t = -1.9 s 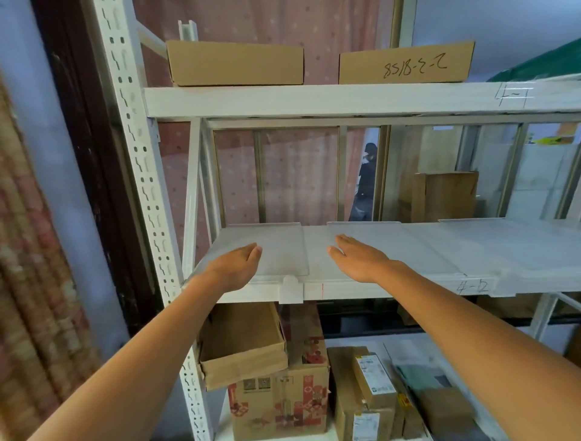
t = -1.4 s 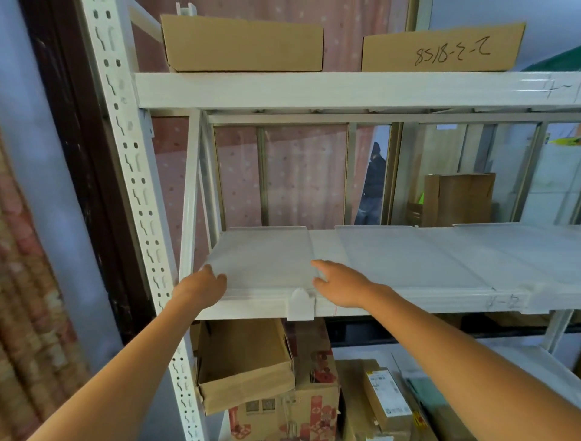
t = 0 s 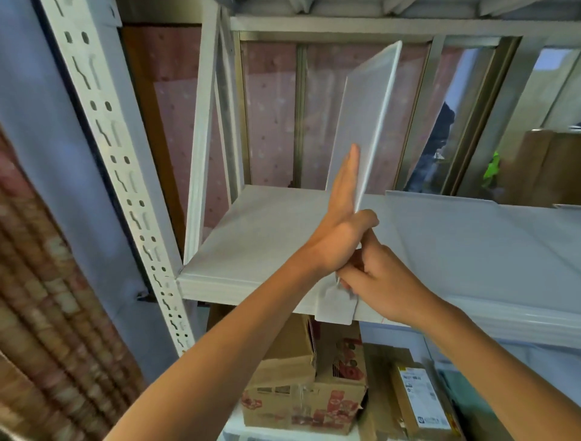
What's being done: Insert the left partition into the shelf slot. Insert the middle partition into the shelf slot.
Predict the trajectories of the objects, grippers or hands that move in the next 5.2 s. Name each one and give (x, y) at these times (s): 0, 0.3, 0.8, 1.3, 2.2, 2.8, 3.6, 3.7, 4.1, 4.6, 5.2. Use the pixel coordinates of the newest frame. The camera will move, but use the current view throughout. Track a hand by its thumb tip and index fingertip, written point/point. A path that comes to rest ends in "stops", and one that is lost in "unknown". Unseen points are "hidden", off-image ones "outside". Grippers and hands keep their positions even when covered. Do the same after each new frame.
translucent plastic partition panel: (360, 145) (358, 144) (362, 141) (355, 144) (361, 148) (355, 157) (351, 161) (351, 163) (356, 165) (341, 171) (341, 171)
left hand: (371, 216)/(354, 149) (371, 220)/(355, 151) (366, 223)/(361, 153) (361, 229)/(357, 192) (360, 236)/(350, 243) (343, 269)/(334, 291) (347, 270)/(330, 285) (347, 271)/(328, 286) (343, 273)/(332, 291) (364, 294)/(343, 325) (467, 272)/(432, 259)
right hand: (336, 261)/(336, 229) (334, 262)/(336, 239) (331, 267)/(340, 254) (332, 266)/(340, 263) (342, 290)/(350, 297) (336, 241)/(351, 269) (338, 246)/(354, 280) (337, 248)/(354, 280) (335, 255)/(347, 284) (474, 280)/(472, 282) outside/(566, 285)

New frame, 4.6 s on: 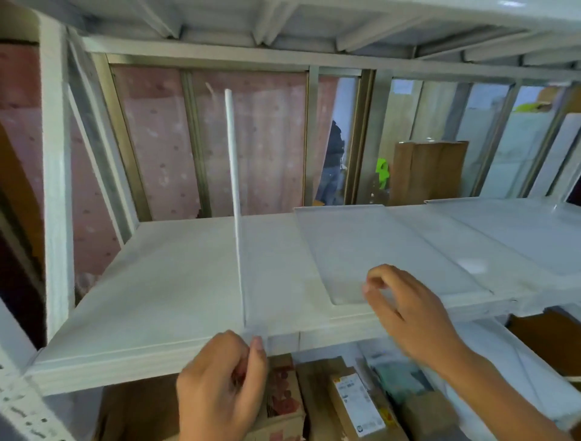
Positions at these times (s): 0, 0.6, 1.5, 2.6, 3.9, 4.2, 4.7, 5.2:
translucent plastic partition panel: (372, 250) (372, 250) (467, 163) (500, 163) (507, 173) (511, 172) (498, 173) (489, 187)
left hand: (263, 335)/(246, 377) (365, 278)/(337, 272) (580, 191)/(555, 128) (570, 219)/(552, 203) (559, 224)/(568, 241) (557, 226)/(548, 237) (549, 237)/(537, 248) (517, 275)/(534, 277)
right hand: (368, 288)/(368, 289) (459, 289)/(439, 271) (542, 236)/(532, 235) (551, 249)/(561, 262) (551, 257)/(555, 276) (544, 267)/(559, 276) (542, 274)/(567, 286) outside

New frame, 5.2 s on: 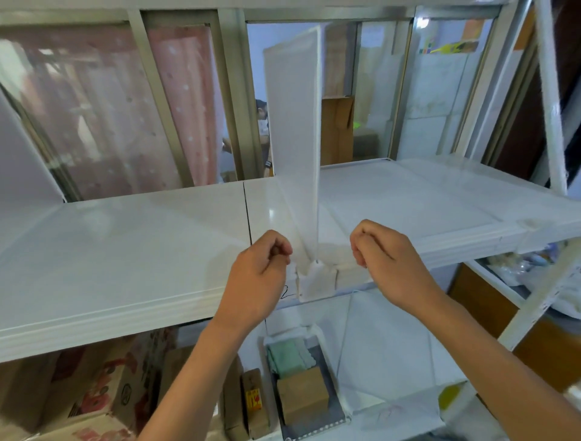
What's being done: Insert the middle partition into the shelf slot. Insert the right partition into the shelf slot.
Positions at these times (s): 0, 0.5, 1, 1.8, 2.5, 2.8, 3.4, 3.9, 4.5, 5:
translucent plastic partition panel: (399, 198) (399, 198) (481, 159) (560, 103) (575, 99) outside (569, 98) (554, 113) (551, 110) (541, 113)
left hand: (278, 257)/(292, 258) (330, 278)/(314, 259) (490, 240)/(473, 205) (559, 176)/(542, 173) (571, 175)/(555, 171) (575, 169)/(557, 169) (569, 173)/(559, 170) (568, 172)/(550, 168) (569, 170)/(551, 167) (558, 181)/(540, 176)
right hand: (359, 239)/(359, 255) (423, 265)/(420, 235) (499, 190)/(485, 181) (548, 149)/(541, 119) (560, 145)/(554, 113) (566, 136)/(558, 107) (557, 143)/(549, 115) (562, 140)/(553, 113) (560, 139)/(553, 110) (547, 150)/(538, 146)

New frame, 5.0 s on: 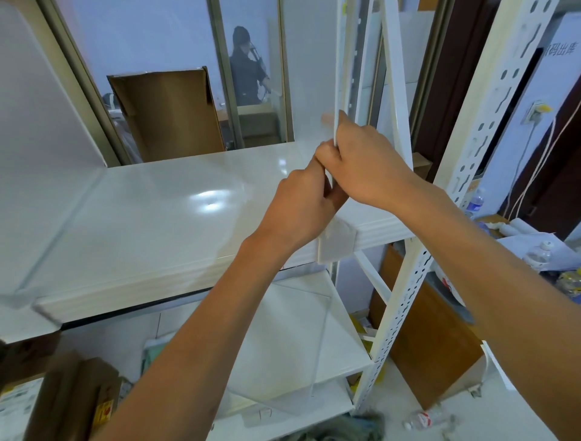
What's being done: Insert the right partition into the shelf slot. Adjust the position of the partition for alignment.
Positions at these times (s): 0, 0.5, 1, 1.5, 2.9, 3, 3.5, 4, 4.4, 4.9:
translucent plastic partition panel: (314, 91) (315, 90) (318, 88) (322, 91) (314, 98) (314, 98) (309, 106) (305, 106) (303, 104) (324, 105)
left hand: (344, 180)/(333, 172) (346, 178)/(335, 174) (347, 177)/(337, 173) (351, 188)/(339, 181) (183, 302)/(190, 233) (174, 309)/(185, 235) (169, 306)/(189, 233) (173, 301)/(190, 230) (170, 301)/(189, 232) (134, 340)/(143, 300)
right hand: (321, 140)/(325, 135) (322, 137)/(323, 127) (327, 134)/(326, 124) (328, 149)/(328, 137) (344, 260)/(342, 216) (339, 257)/(341, 217) (324, 254)/(324, 223) (312, 257)/(313, 226) (306, 260)/(310, 224) (251, 299)/(262, 277)

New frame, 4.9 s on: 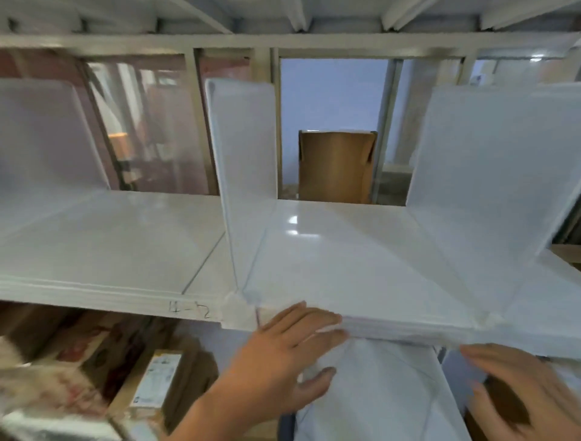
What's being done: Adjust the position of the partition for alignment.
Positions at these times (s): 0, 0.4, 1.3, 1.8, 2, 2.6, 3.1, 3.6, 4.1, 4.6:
translucent plastic partition panel: (44, 153) (44, 153) (44, 153) (44, 153) (44, 153) (44, 153) (44, 153) (45, 160) (35, 161) (39, 166)
translucent plastic partition panel: (243, 177) (243, 177) (260, 168) (241, 168) (235, 167) (162, 161) stops
left hand: (335, 370)/(345, 334) (98, 320)/(104, 297) (69, 298)/(99, 252) (70, 297)/(98, 250) (69, 296)/(98, 250) (56, 306)/(75, 274) outside outside outside outside
right hand: (470, 377)/(460, 352) (245, 335)/(264, 287) (235, 320)/(259, 291) (217, 318)/(240, 287) (212, 316)/(238, 285) unknown

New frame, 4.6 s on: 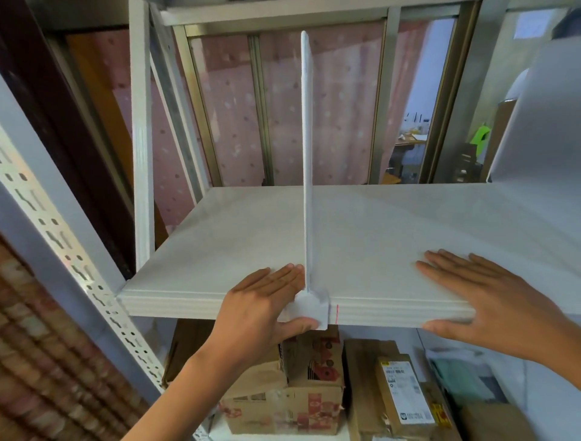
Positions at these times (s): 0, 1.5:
translucent plastic partition panel: (307, 164) (333, 178)
left hand: (315, 326)/(300, 280) (269, 283)/(282, 251)
right hand: (431, 322)/(420, 256) outside/(580, 191)

